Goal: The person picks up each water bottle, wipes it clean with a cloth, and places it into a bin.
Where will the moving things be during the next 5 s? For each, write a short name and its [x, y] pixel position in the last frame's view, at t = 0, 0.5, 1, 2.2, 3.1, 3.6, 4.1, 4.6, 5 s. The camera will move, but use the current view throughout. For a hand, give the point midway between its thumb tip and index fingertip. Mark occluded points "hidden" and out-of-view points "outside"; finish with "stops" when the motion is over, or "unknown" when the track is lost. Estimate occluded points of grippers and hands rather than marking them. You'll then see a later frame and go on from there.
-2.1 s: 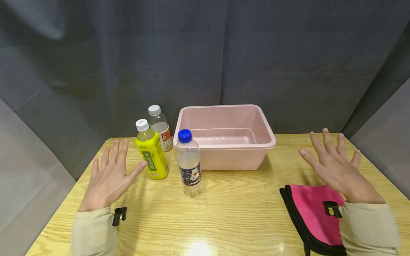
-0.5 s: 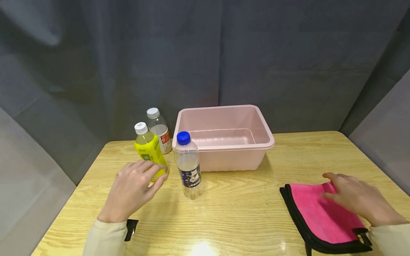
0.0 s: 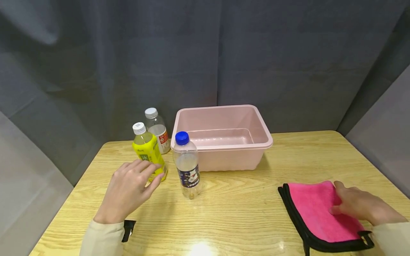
pink cloth with black trim: [311, 207] [306, 200] [302, 193] [287, 191] [289, 196] [287, 194] [282, 187] [282, 186] [277, 169]
left hand: [167, 170] [168, 171] [168, 170] [171, 173] [171, 173] [172, 173] [172, 173] [175, 165] [178, 146]

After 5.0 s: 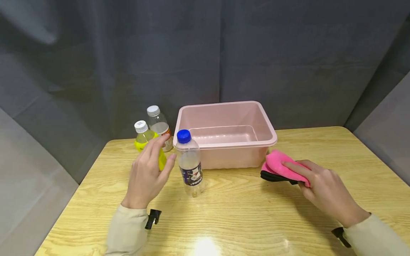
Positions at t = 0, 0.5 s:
pink cloth with black trim: [282, 168] [258, 156]
left hand: [180, 145] [190, 142]
right hand: [297, 172] [276, 159]

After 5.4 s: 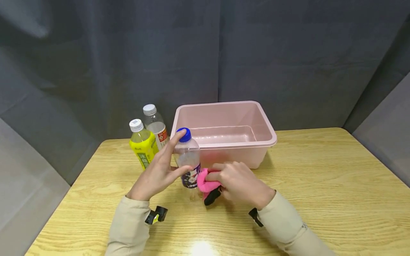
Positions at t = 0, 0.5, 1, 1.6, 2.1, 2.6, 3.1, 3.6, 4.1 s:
pink cloth with black trim: [208, 184] [211, 150] [204, 160] [206, 194] [206, 167] [206, 152] [205, 165] [206, 195] [205, 175]
right hand: [220, 180] [224, 150] [221, 162] [223, 191] [222, 164] [219, 153] [221, 167] [222, 193] [217, 167]

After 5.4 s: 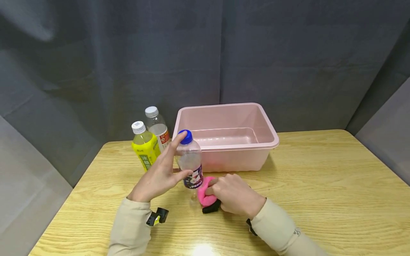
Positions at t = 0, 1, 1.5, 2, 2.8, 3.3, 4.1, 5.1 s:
pink cloth with black trim: [207, 194] [209, 151] [213, 150] [215, 146] [208, 154] [208, 175] [209, 178] [208, 157]
right hand: [221, 193] [224, 153] [230, 150] [232, 148] [221, 159] [226, 177] [223, 174] [222, 161]

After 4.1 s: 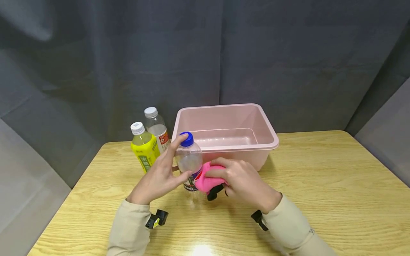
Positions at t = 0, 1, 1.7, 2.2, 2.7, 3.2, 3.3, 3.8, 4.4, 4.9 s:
pink cloth with black trim: [208, 179] [208, 158] [208, 193] [208, 165] [207, 152] [207, 174] [206, 186] [208, 192] [212, 148] [208, 154]
right hand: [222, 175] [222, 162] [222, 191] [221, 161] [221, 155] [222, 177] [223, 187] [222, 191] [225, 153] [223, 159]

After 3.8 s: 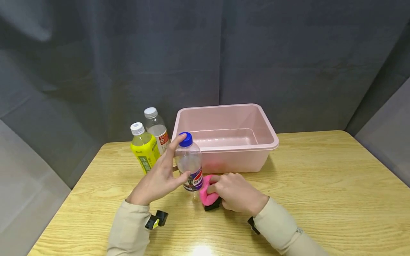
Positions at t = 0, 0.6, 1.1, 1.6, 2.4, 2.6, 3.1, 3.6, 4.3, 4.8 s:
pink cloth with black trim: [208, 193] [212, 149] [208, 155] [206, 188] [206, 174] [209, 158] [206, 153] [208, 195] [206, 177] [209, 155]
right hand: [222, 192] [225, 153] [223, 159] [223, 189] [219, 171] [220, 157] [221, 158] [223, 193] [221, 173] [224, 157]

